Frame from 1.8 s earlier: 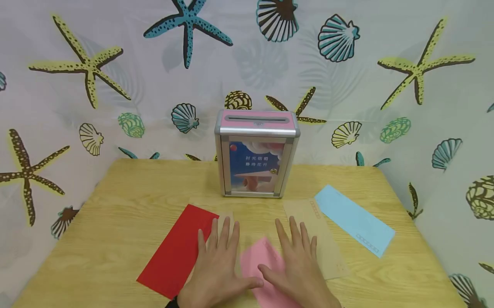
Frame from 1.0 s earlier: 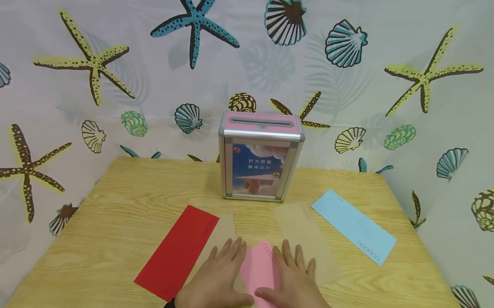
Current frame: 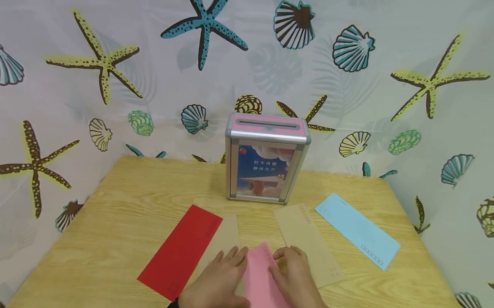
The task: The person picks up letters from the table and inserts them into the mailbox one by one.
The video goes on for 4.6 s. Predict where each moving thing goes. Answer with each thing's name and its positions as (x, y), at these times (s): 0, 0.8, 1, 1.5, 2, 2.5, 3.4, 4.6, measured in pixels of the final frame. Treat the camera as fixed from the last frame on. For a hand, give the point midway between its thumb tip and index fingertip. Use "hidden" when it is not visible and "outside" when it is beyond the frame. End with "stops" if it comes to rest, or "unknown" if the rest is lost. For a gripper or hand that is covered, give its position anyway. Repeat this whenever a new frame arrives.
pink envelope: (264, 278) (271, 272) (271, 269) (260, 242) (266, 211) (264, 198) (266, 159) (275, 123)
brown paper envelope: (218, 240) (207, 242) (216, 236) stops
red envelope: (181, 252) (173, 240) (183, 277) stops
left hand: (250, 275) (254, 240) (256, 238) (254, 210) (259, 201) (253, 195) (257, 155) (263, 121)
right hand: (271, 257) (276, 242) (277, 240) (274, 222) (284, 193) (283, 181) (306, 152) (316, 125)

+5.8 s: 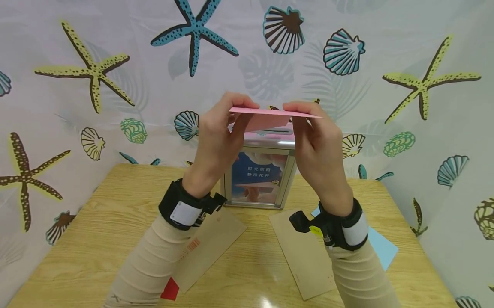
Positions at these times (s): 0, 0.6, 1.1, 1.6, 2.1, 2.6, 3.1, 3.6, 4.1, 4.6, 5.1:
right hand: (288, 115) (287, 111) (288, 113) (286, 111) (287, 112) (288, 111) (285, 113) (287, 112) (287, 113) (286, 115) (280, 122)

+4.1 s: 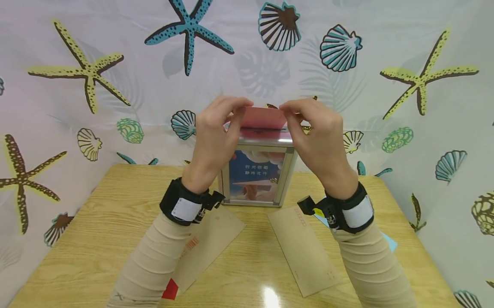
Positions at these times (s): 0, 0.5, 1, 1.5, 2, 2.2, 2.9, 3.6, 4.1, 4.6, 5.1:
pink envelope: (263, 118) (264, 120) (262, 122) (256, 125) hidden hidden hidden hidden hidden hidden hidden
light blue envelope: (388, 243) (388, 243) (388, 243) (388, 243) (388, 243) (388, 243) (388, 243) (388, 243) (351, 232) (347, 234) (330, 256)
brown paper envelope: (303, 248) (303, 248) (303, 248) (303, 248) (303, 248) (303, 248) (303, 248) (303, 248) (303, 248) (303, 248) (297, 261)
left hand: (250, 109) (250, 112) (249, 118) (249, 124) (251, 145) (253, 166) (243, 223) (237, 244) (233, 238) (234, 239) (244, 241)
right hand: (283, 111) (282, 113) (276, 120) (269, 128) (280, 145) (286, 162) (301, 223) (352, 216) (370, 220) (354, 228) (335, 245)

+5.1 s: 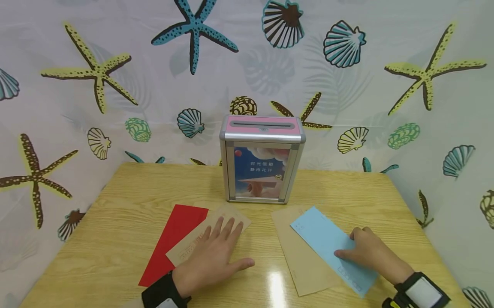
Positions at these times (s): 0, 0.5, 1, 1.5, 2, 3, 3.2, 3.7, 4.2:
light blue envelope: (334, 250) (311, 264) (304, 267) (301, 258) (287, 233) (283, 199) (288, 200) (280, 176) (282, 129)
brown paper envelope: (301, 255) (280, 276) (250, 263) stops
left hand: (249, 237) (268, 249) (264, 249) (268, 228) (265, 200) (266, 202) (263, 201) (257, 174) (249, 131)
right hand: (340, 242) (317, 256) (310, 260) (312, 250) (308, 254) (295, 216) (297, 202) (306, 155) (322, 118)

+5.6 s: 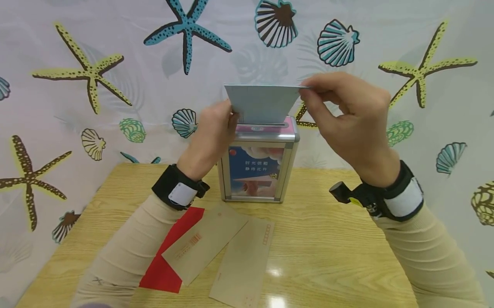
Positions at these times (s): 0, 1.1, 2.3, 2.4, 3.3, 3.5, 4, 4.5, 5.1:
light blue envelope: (262, 104) (262, 105) (263, 108) (263, 109) (262, 114) (262, 115) (262, 118) (262, 119) hidden
left hand: (244, 111) (239, 110) (239, 92) (240, 93) (241, 103) (241, 105) (241, 111) (243, 114) (247, 120)
right hand: (302, 92) (297, 93) (296, 96) (296, 97) (290, 105) (290, 107) (288, 111) (289, 114) (290, 119)

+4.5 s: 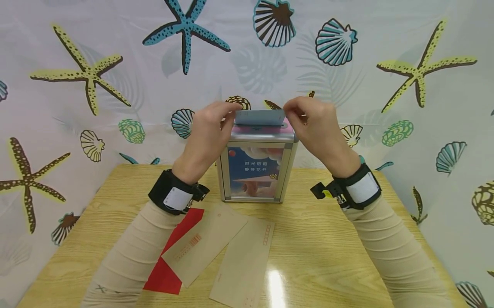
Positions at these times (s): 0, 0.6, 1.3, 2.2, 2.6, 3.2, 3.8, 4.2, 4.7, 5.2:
brown paper envelope: (205, 243) (205, 243) (205, 243) (205, 243) (205, 243) (205, 243) (204, 232) (219, 231) (226, 232) (262, 218)
left hand: (240, 113) (244, 119) (243, 178) (237, 231) (232, 242) (233, 244) (236, 245) (230, 224) (230, 192) (246, 196)
right hand: (286, 112) (287, 117) (280, 173) (265, 230) (259, 232) (248, 222) (242, 215) (244, 216) (252, 203) (269, 184)

